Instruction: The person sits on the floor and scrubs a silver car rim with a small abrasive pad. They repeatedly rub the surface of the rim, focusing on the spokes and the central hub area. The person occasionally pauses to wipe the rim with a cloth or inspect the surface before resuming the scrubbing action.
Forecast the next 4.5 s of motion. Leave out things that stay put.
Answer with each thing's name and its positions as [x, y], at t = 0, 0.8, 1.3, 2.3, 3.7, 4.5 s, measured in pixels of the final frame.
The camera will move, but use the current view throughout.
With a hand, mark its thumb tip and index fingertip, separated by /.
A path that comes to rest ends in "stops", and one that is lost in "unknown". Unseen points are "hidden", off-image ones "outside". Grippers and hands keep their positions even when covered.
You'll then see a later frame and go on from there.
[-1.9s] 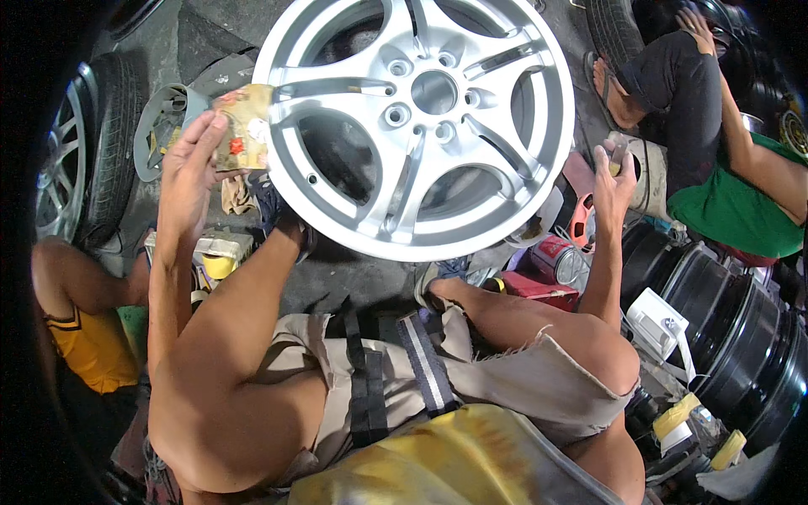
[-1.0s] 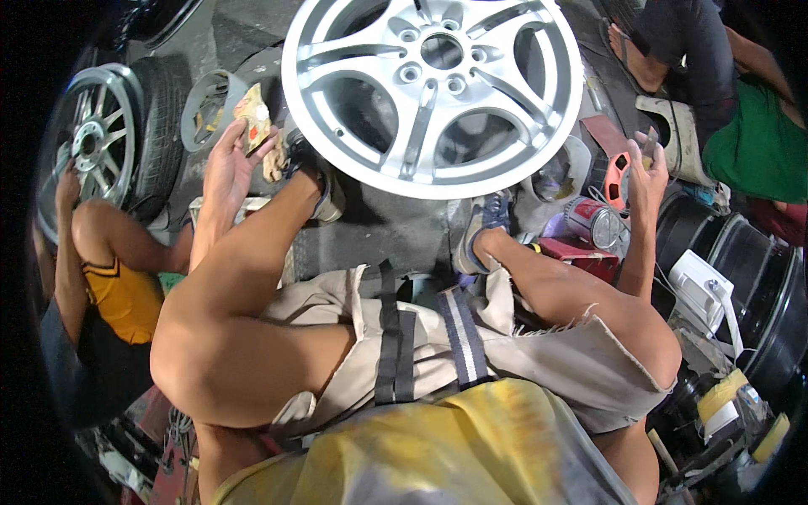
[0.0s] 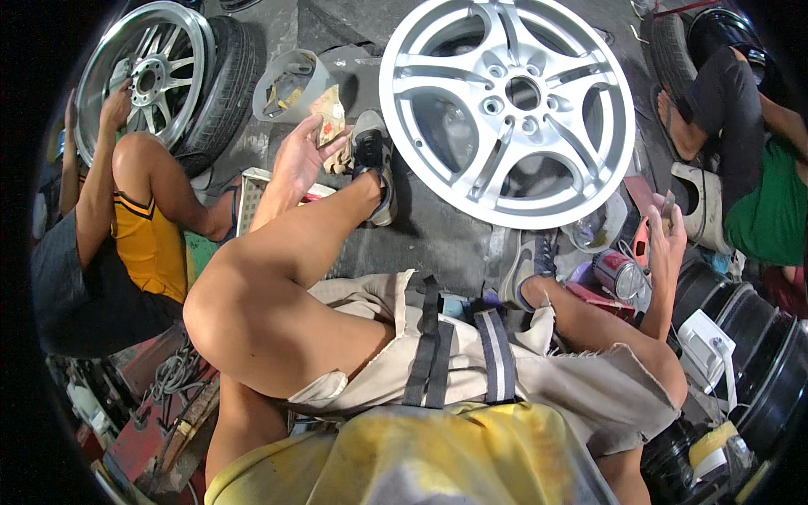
cardboard putty palette: [328, 116] [336, 124] [332, 129] [351, 126] [351, 121] [613, 93]
small flat putty scraper: [667, 212] [667, 189] [662, 182] [633, 40] [663, 95] [740, 239]
left hand: [318, 116]/[330, 112] [335, 112]/[345, 110] [326, 113]/[339, 112] [336, 102]/[352, 99] [319, 93]/[337, 89] [655, 74]/[631, 68]
right hand: [654, 207]/[656, 198] [655, 190]/[656, 181] [650, 179]/[649, 172] [611, 51]/[630, 41] [649, 102]/[660, 88] [721, 223]/[739, 193]

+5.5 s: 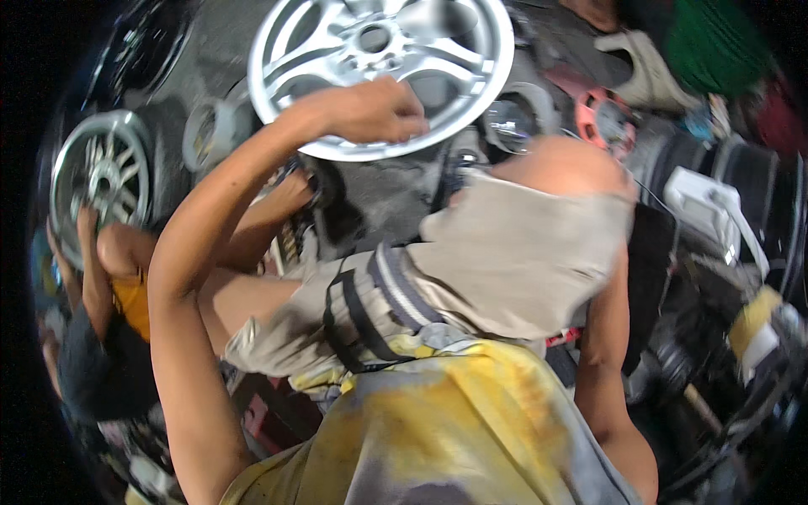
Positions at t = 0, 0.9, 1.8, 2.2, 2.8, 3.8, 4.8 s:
crumpled tan rag: hidden [284, 175] [403, 213] [404, 218] [403, 206] [343, 230] [262, 179]
small flat putty scraper: hidden hidden [428, 189] [422, 193] [420, 208] [430, 187] hidden
left hand: [423, 131]/[410, 133] [264, 167]/[260, 175] [386, 196]/[389, 198] [389, 201]/[393, 200] [392, 192]/[402, 191] [343, 215]/[350, 223] [276, 131]/[283, 103]
right hand: [609, 175]/[615, 162] [607, 127]/[605, 112] [426, 204]/[403, 193] [422, 209]/[413, 205] [431, 203]/[432, 207] [444, 181]/[462, 198] [594, 186]/[597, 187]

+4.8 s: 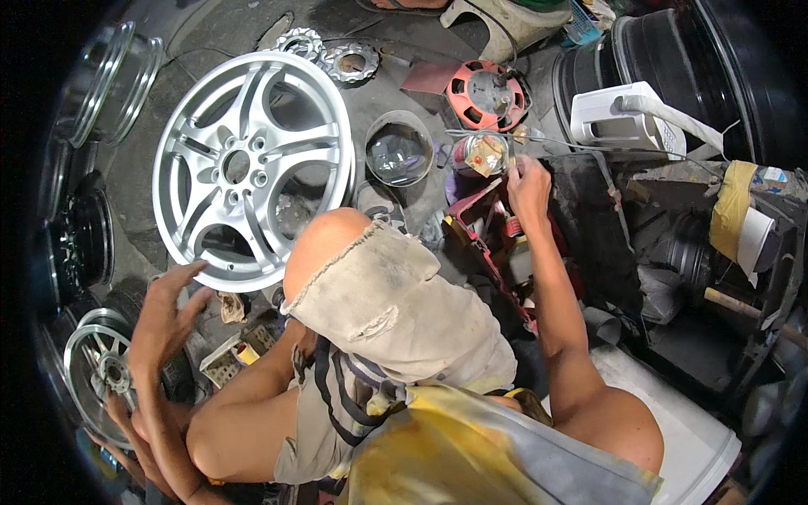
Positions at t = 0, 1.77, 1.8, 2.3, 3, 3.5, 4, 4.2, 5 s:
light blue plastic stool: hidden hidden hidden hidden hidden [349, 358] [376, 344] [374, 317] hidden
left hand: [202, 294]/[197, 266] [220, 297]/[217, 275] [220, 298]/[216, 277] [217, 295]/[218, 275] [371, 333]/[367, 326] [400, 330]/[399, 319] [374, 345]/[374, 329] [374, 339]/[373, 324] [280, 335]/[281, 317]
right hand: [512, 165]/[515, 164] [496, 215]/[499, 209] [490, 212]/[492, 206] [442, 315]/[445, 310] [431, 260]/[441, 248] [395, 279]/[403, 265] [392, 290]/[401, 277] [391, 291]/[402, 280] [414, 309]/[424, 304]

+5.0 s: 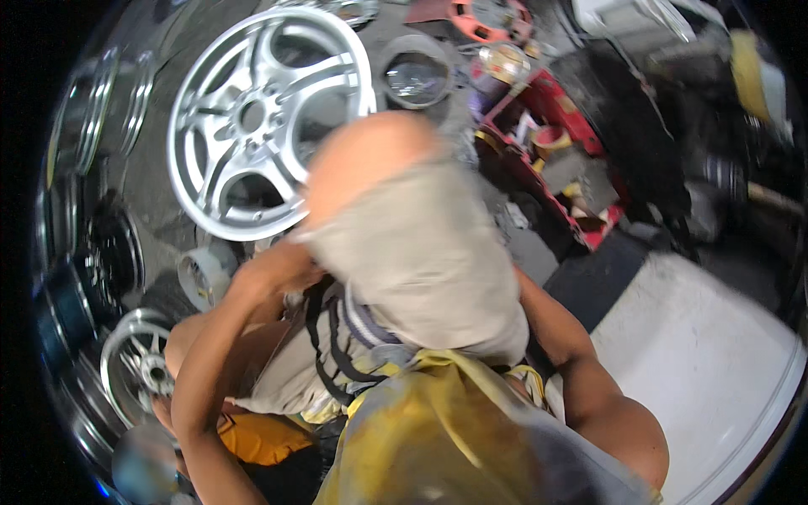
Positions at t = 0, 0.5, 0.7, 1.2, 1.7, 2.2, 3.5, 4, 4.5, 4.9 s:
gray sandpaper piece: hidden [509, 187] [532, 152] [352, 206] [306, 195] [304, 230] [296, 236] [296, 235] [290, 222] [281, 219]
left hand: [321, 274]/[320, 257] [300, 103]/[286, 103] [297, 78]/[289, 68] [329, 209]/[339, 209] [277, 202]/[286, 195] [271, 219]/[292, 208] [275, 237]/[289, 233] [273, 224]/[293, 226] [264, 220]/[283, 222] [258, 221]/[280, 222]
right hand: [461, 242]/[470, 236] [510, 197]/[497, 197] [540, 168]/[535, 164] [373, 196]/[373, 184] [317, 178]/[320, 176] [325, 197]/[302, 187] [311, 213]/[294, 204] [310, 210]/[293, 200] [301, 200]/[290, 191] [295, 192]/[280, 187]

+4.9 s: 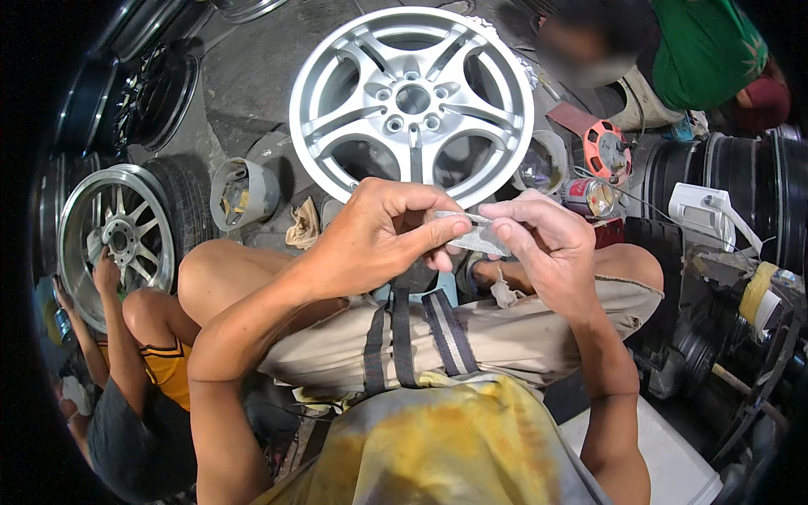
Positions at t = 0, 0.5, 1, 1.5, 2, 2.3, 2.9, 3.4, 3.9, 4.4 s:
gray sandpaper piece: [475, 235] [477, 237] [487, 231] [471, 224] [461, 233] [467, 237] [402, 104] [396, 101] [389, 101] [380, 101]
left hand: [465, 225]/[467, 235] [469, 223]/[469, 242] [468, 231]/[468, 243] [457, 224]/[457, 233] [444, 230]/[449, 242] [457, 239]/[459, 249] [452, 267]/[455, 262] [465, 251]/[457, 241] [451, 243]/[450, 230] [459, 237]/[456, 222]
right hand: [501, 225]/[487, 209] [503, 233]/[494, 214] [500, 230]/[490, 213] [489, 235]/[482, 217] [474, 247]/[468, 219] [485, 246]/[480, 225] [414, 104]/[414, 100] [403, 113]/[409, 111] [404, 109]/[403, 110] [392, 112]/[394, 114]

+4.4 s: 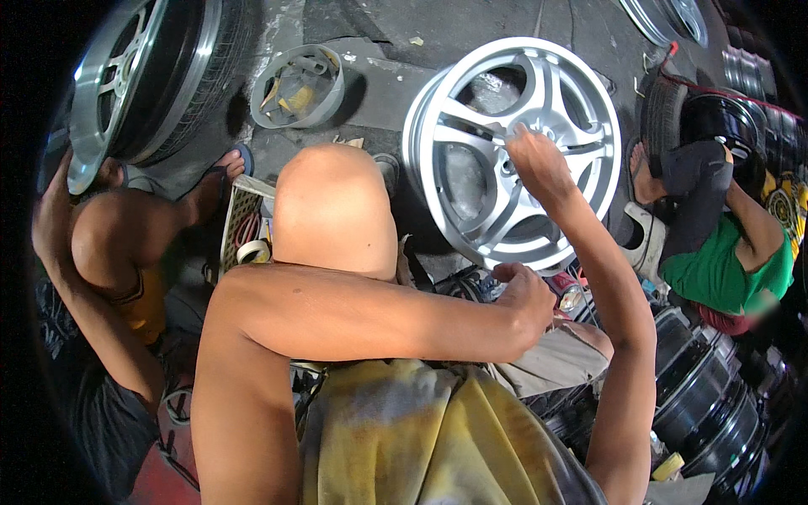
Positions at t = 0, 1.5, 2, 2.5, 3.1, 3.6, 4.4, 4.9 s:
gray sandpaper piece: [514, 131] [518, 136] [532, 154] [541, 134] [538, 125] [538, 123] [542, 127] [590, 162]
left hand: [511, 316]/[510, 298] [494, 303]/[498, 291] [486, 304]/[492, 293] [488, 300]/[490, 291] [489, 304]/[493, 290] [483, 308]/[493, 290] [489, 303]/[492, 290] [486, 303]/[487, 293]
right hand: [515, 152]/[514, 154] [517, 156]/[516, 154] [542, 153]/[540, 148] [548, 134]/[547, 131] [545, 131]/[542, 125] [544, 124]/[540, 124] [549, 127]/[543, 127] [591, 160]/[592, 156]

